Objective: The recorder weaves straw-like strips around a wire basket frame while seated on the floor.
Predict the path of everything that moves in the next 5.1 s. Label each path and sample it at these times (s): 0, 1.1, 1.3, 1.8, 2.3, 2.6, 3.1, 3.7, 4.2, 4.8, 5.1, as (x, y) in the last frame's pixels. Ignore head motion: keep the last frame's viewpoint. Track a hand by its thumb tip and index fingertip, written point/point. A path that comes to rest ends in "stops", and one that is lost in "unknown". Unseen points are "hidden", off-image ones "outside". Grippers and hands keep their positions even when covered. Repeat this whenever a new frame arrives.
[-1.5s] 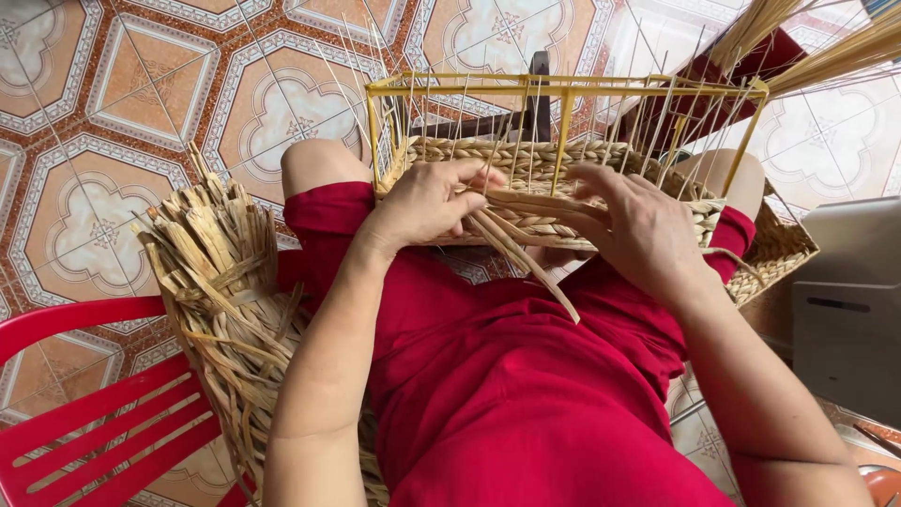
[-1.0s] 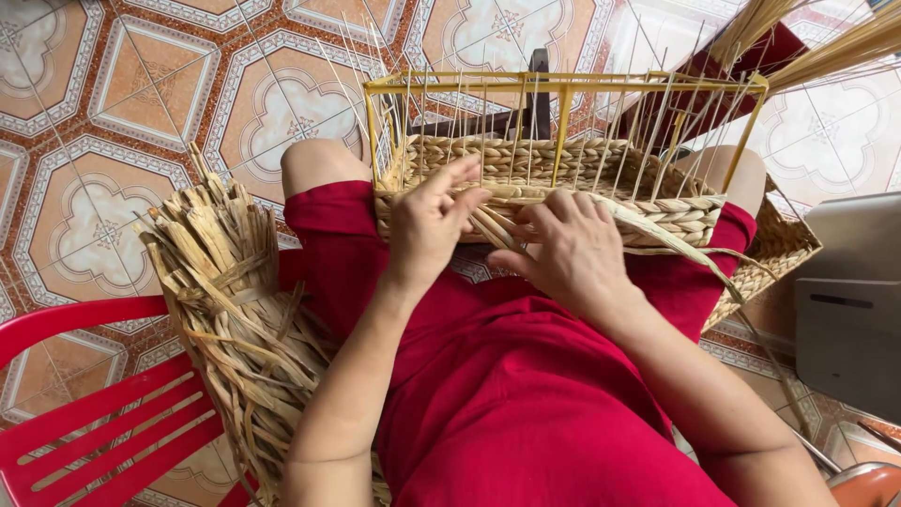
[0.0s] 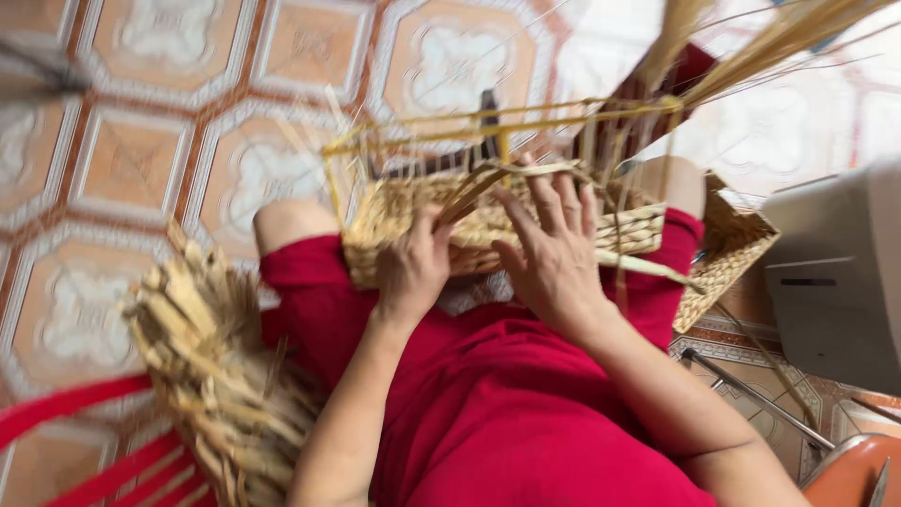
partly woven basket with yellow wire frame: (503, 200) (467, 213) (468, 211) (463, 215) (458, 212) (460, 217) (462, 216) (454, 216) (459, 214) (456, 218) (499, 195)
wide pale straw strip: (626, 263) (599, 330) (508, 300) (482, 284) (525, 299) (523, 300) (601, 270) (537, 194) (538, 191) (559, 253) (608, 235)
left hand: (446, 222)/(438, 214) (428, 237)/(423, 239) (427, 243)/(430, 233) (430, 235)/(438, 235) (409, 237)/(402, 221) (424, 239)/(421, 231) (428, 239)/(424, 221) (426, 239)/(422, 235) (431, 232)/(435, 230) (438, 226)/(441, 224) (452, 211)/(453, 190)
right hand: (502, 237)/(501, 192) (455, 248)/(440, 246) (452, 259)/(468, 222) (465, 257)/(483, 241) (591, 235)/(586, 226) (612, 221)/(611, 212) (483, 268)/(491, 261) (447, 253)/(472, 246) (493, 232)/(477, 231) (515, 246)/(535, 236) (529, 255)/(546, 228)

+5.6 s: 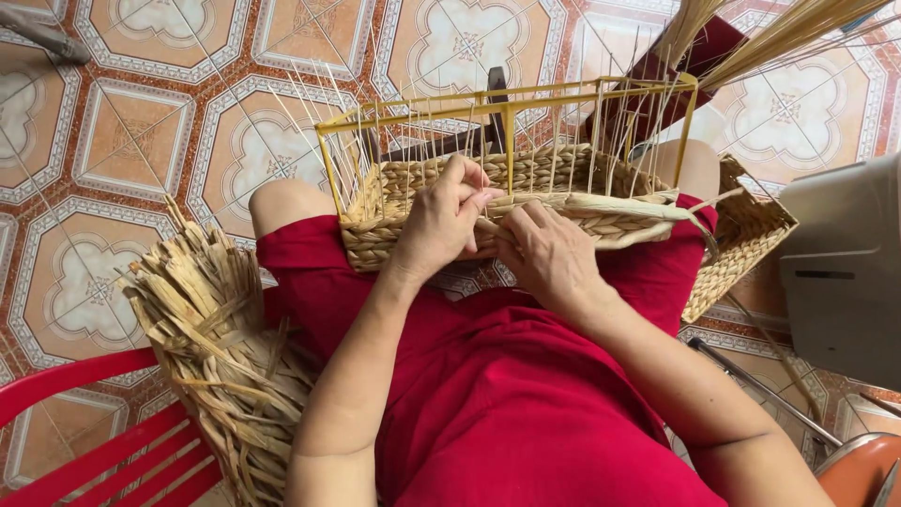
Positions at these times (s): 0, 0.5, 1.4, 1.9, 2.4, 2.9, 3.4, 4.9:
partly woven basket with yellow wire frame: (507, 180) (512, 184) (511, 180) (507, 182) (525, 182) (505, 177) (510, 178) (503, 180)
wide pale straw strip: (605, 206) (596, 215) (662, 275) (637, 290) (564, 246) (588, 252) (604, 227) (592, 207)
left hand: (492, 191)/(483, 184) (508, 217)/(505, 217) (501, 195)/(500, 200) (505, 209)/(509, 211) (370, 191)/(372, 172) (477, 222)/(489, 196) (519, 219)/(541, 208) (536, 190)/(538, 184)
right hand: (499, 240)/(515, 228) (552, 208)/(553, 192) (533, 181)/(538, 145) (546, 201)/(543, 185) (569, 193)/(560, 180) (665, 219)/(648, 220) (633, 247)/(628, 231) (578, 228)/(594, 219)

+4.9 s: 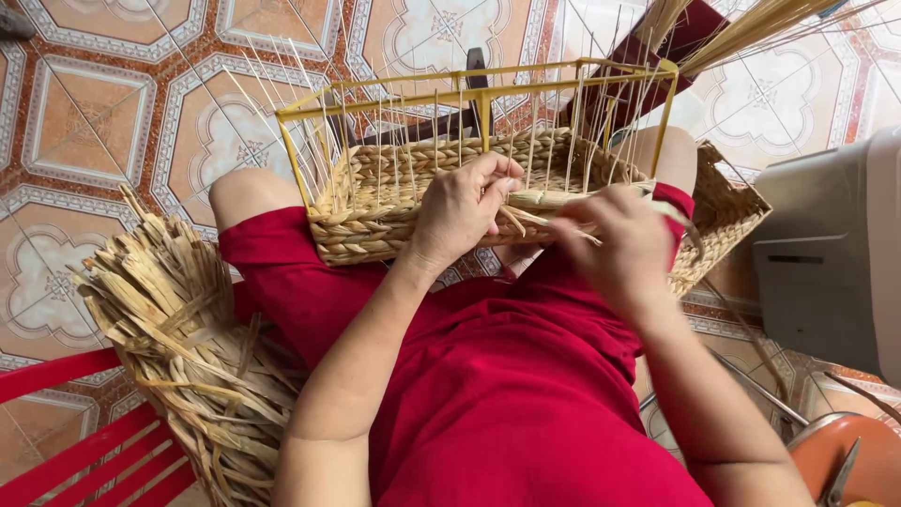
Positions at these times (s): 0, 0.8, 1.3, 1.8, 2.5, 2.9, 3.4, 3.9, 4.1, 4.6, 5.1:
partly woven basket with yellow wire frame: (479, 169) (481, 168) (477, 162) (486, 166) (509, 164) (477, 177) stops
wide pale straw strip: (570, 203) (609, 150) (572, 249) (569, 249) (575, 256) stops
thin tan straw strip: hidden hidden hidden hidden (199, 383) (225, 322) (480, 240) (609, 388) (600, 401) (557, 426) (554, 420)
long tan straw strip: hidden hidden hidden hidden hidden hidden hidden (182, 389) (191, 440) (323, 422) (402, 385)
left hand: (513, 179)/(515, 173) (520, 184)/(517, 184) (529, 183)/(530, 187) (531, 175)/(532, 171) (160, 347)/(171, 361) (237, 326)/(253, 324) (348, 345)/(343, 334) (185, 381)/(183, 394) (105, 407)/(108, 393) (472, 344)/(478, 341) (406, 218)/(414, 189)
right hand: (556, 218)/(572, 209) (552, 185)/(549, 176) (586, 196)/(574, 192) (583, 206)/(612, 207) (653, 184)/(654, 180) (529, 249)/(513, 234) (634, 149)/(614, 141) (720, 159)/(709, 161) (683, 168)/(671, 179) (453, 246)/(440, 247) (476, 246)/(466, 257)

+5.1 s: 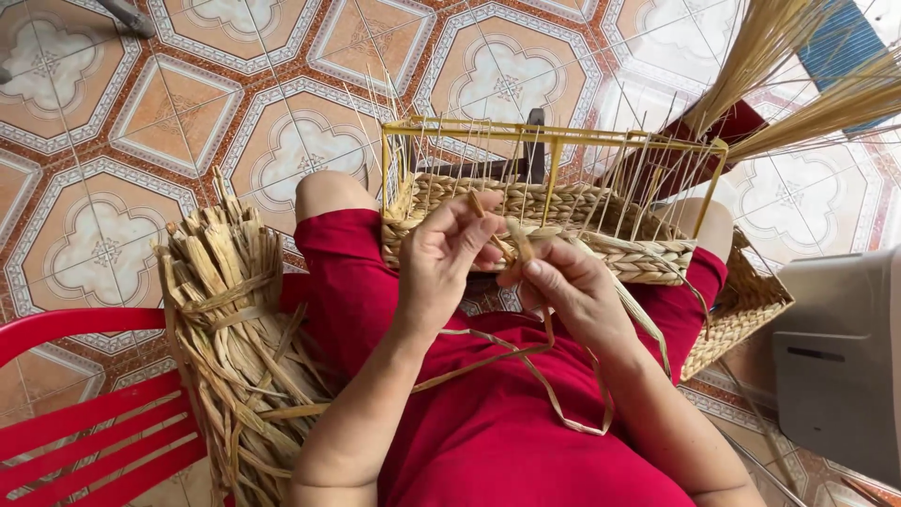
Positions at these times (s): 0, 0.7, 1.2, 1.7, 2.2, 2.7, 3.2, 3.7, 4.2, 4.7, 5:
partly woven basket with yellow wire frame: (546, 208) (546, 208) (539, 200) (541, 196) (540, 197) (538, 200) (534, 206) (538, 202) (536, 201) (525, 202) (523, 199)
wide pale straw strip: (636, 310) (636, 310) (636, 310) (639, 303) (631, 307) (606, 275) (644, 254) (689, 228) (704, 219) (683, 197) (654, 245)
thin tan straw strip: (591, 428) (600, 422) (827, 428) (716, 296) (713, 281) (687, 271) (701, 294) (628, 262) (622, 268) (609, 272) (626, 290)
long tan straw strip: (450, 373) (485, 363) (812, 334) (721, 304) (719, 289) (693, 277) (707, 300) (634, 268) (628, 275) (614, 278) (638, 298)
left hand: (486, 223)/(495, 201) (557, 256)/(569, 236) (523, 248)/(530, 238) (580, 229)/(577, 222) (573, 248)/(572, 242) (581, 221)/(581, 197) (592, 238)/(588, 235) (585, 227)/(583, 221) (588, 232)/(593, 226) (581, 221)/(580, 223) (583, 232)/(589, 231)
right hand: (537, 261)/(525, 270) (566, 255)/(556, 241) (744, 294)/(743, 299) (608, 243)/(613, 234) (597, 242)/(593, 220) (603, 290)/(622, 276) (605, 245)/(614, 256) (686, 243)/(682, 238) (666, 222)/(661, 225) (674, 229)/(659, 231) (667, 254)/(684, 220)

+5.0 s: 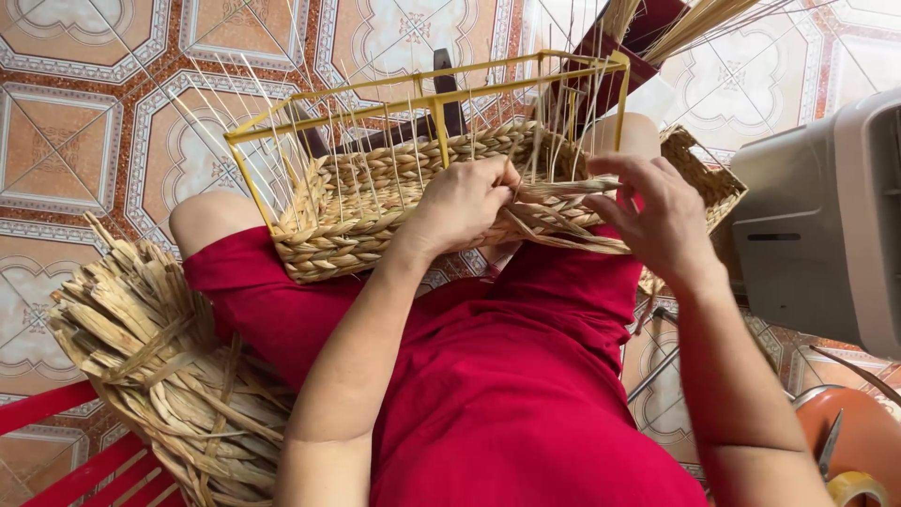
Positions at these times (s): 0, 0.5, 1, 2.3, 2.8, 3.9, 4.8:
wide pale straw strip: (577, 187) (568, 195) (585, 194) (578, 211) (569, 210) (607, 154) (577, 185)
thin tan straw strip: (563, 239) (554, 235) (580, 178) (575, 188) hidden hidden (580, 218)
long tan straw strip: (577, 245) (564, 241) (589, 181) (582, 193) hidden hidden (591, 231)
left hand: (505, 188)/(513, 185) (502, 179)/(500, 166) (540, 187)/(530, 188) (528, 179)/(530, 188) (537, 180)/(535, 178) (530, 177)/(528, 174) (533, 168)/(536, 169)
right hand: (593, 194)/(602, 152) (560, 235)/(577, 206) (610, 186)/(613, 173) (576, 208)/(586, 181) (581, 221)/(590, 200) (565, 174)/(557, 153) (607, 184)/(616, 178)

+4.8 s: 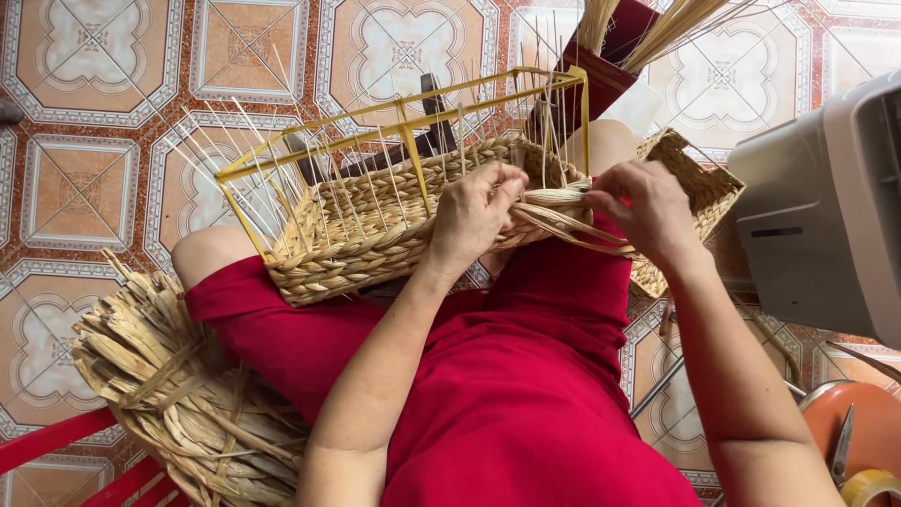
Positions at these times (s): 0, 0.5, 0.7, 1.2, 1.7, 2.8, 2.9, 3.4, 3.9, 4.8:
wide pale straw strip: (560, 196) (558, 195) (560, 196) (559, 202) (562, 223) (574, 218) (613, 202) (642, 116) (681, 155) (613, 190)
thin tan straw strip: (566, 228) (565, 223) (549, 220) (596, 135) (626, 127) (611, 195) (610, 198) (605, 209) (600, 220) (656, 262)
long tan straw strip: (577, 239) (571, 233) (557, 227) (603, 156) (633, 152) (618, 201) (615, 203) (603, 215) (593, 225) hidden
left hand: (517, 182)/(521, 183) (518, 177)/(517, 168) (517, 178)/(516, 174) (536, 182)/(526, 194) (538, 190)/(536, 192) (575, 227)/(580, 183) (577, 205)/(568, 194) (546, 181)/(545, 173) (557, 185)/(563, 181) (589, 207)/(586, 179)
right hand: (591, 194)/(600, 188) (586, 236)/(589, 213) (566, 252)/(583, 238) (576, 199)/(573, 189) (608, 185)/(603, 189) (611, 237)/(607, 225) (616, 209)/(610, 198) (563, 173)/(557, 166) (618, 175)/(616, 143) (639, 200)/(641, 187)

